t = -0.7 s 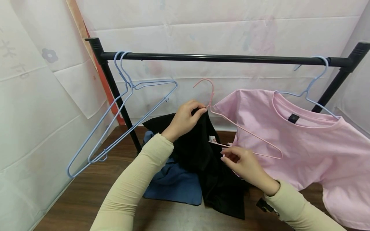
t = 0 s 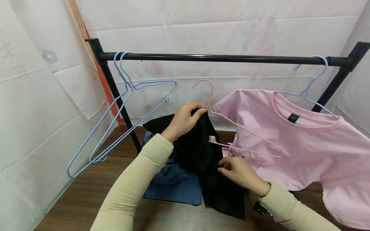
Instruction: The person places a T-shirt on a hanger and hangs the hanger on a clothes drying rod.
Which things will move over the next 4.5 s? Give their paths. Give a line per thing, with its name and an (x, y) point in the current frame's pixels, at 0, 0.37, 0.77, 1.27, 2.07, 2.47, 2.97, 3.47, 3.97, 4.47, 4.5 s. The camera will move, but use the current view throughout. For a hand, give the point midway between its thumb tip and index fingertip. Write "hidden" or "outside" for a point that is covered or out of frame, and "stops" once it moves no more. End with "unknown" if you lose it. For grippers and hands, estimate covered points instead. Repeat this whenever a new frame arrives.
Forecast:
black T-shirt: (201, 155) (201, 156) (201, 156) (203, 154) (203, 154) (206, 153) (207, 152) (207, 151) (211, 151) (216, 149) (216, 149)
pink wire hanger: (212, 112) (210, 111) (208, 111) (205, 109) (203, 109) (201, 108) (198, 109) (197, 107) (193, 109) stops
left hand: (202, 110) (201, 109) (199, 109) (195, 108) (193, 107) (191, 106) (189, 107) (188, 106) (185, 107) stops
right hand: (214, 169) (213, 174) (220, 169) (234, 168) (232, 168) (242, 163) (250, 159) (249, 159) (255, 153) (262, 144) (261, 144)

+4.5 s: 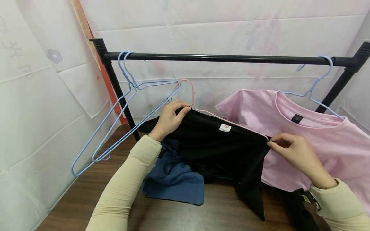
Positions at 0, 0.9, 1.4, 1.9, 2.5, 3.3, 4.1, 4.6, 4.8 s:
pink wire hanger: (194, 109) (200, 110) (202, 110) (206, 111) (204, 110) (208, 108) (220, 101) stops
left hand: (187, 108) (192, 109) (194, 109) (197, 110) (195, 109) (194, 106) (179, 107) (176, 108) (174, 108)
right hand: (264, 144) (254, 130) (242, 127) (231, 123) (234, 123) (237, 123) (249, 120) (251, 121) (253, 122)

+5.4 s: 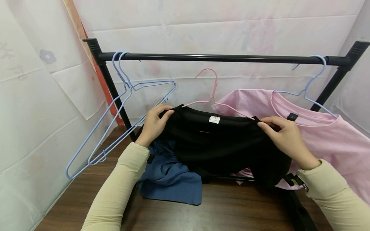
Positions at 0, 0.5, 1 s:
black T-shirt: (220, 145) (221, 144) (228, 142)
pink wire hanger: (213, 101) (215, 101) (223, 97)
left hand: (169, 110) (167, 111) (155, 115)
right hand: (255, 123) (259, 124) (269, 123)

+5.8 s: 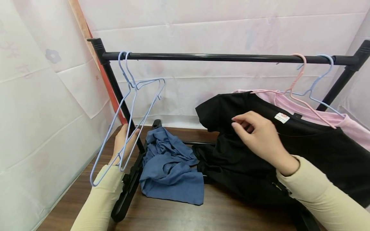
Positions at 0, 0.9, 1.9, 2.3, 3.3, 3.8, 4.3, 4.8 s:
blue wire hanger: (136, 98) (136, 98) (140, 99) (141, 99) (147, 96) (157, 94) (172, 92) (186, 98)
right hand: (229, 122) (171, 122) (135, 136) (137, 131) (151, 120) (166, 119) (187, 118) (209, 120)

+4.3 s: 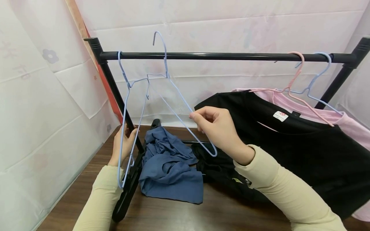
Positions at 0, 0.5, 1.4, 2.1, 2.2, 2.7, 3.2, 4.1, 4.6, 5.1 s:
blue wire hanger: (170, 92) (184, 97) (203, 97) (203, 113) (204, 115) (208, 121) (212, 120) (217, 123) stops
blue T-shirt: (169, 167) (169, 167) (169, 167) (169, 167) (169, 167) (169, 167) (169, 167) (169, 167) (169, 167) (176, 176)
left hand: (130, 128) (130, 128) (130, 128) (129, 128) (127, 127) (122, 126) (149, 133) (189, 142) (192, 151) (192, 157)
right hand: (185, 117) (208, 120) (230, 124) (231, 134) (230, 135) (231, 139) (235, 139) (240, 142) stops

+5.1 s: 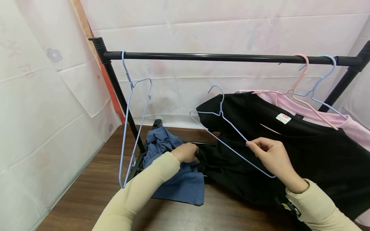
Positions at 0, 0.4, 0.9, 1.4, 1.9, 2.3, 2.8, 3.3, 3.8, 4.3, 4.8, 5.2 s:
blue T-shirt: (179, 176) (179, 176) (177, 172) (174, 166) (174, 168) (175, 170) (179, 176) (178, 173) (176, 167) (178, 156) (177, 163) (177, 164)
left hand: (193, 158) (190, 160) (190, 142) (182, 120) (183, 139) (190, 138) (197, 156) (195, 146) (195, 125) (190, 96) (184, 115) (181, 117)
right hand: (244, 146) (244, 146) (246, 147) (246, 148) (245, 149) (246, 148) (246, 149) (247, 149) (248, 149) (248, 148) (251, 146) (253, 148)

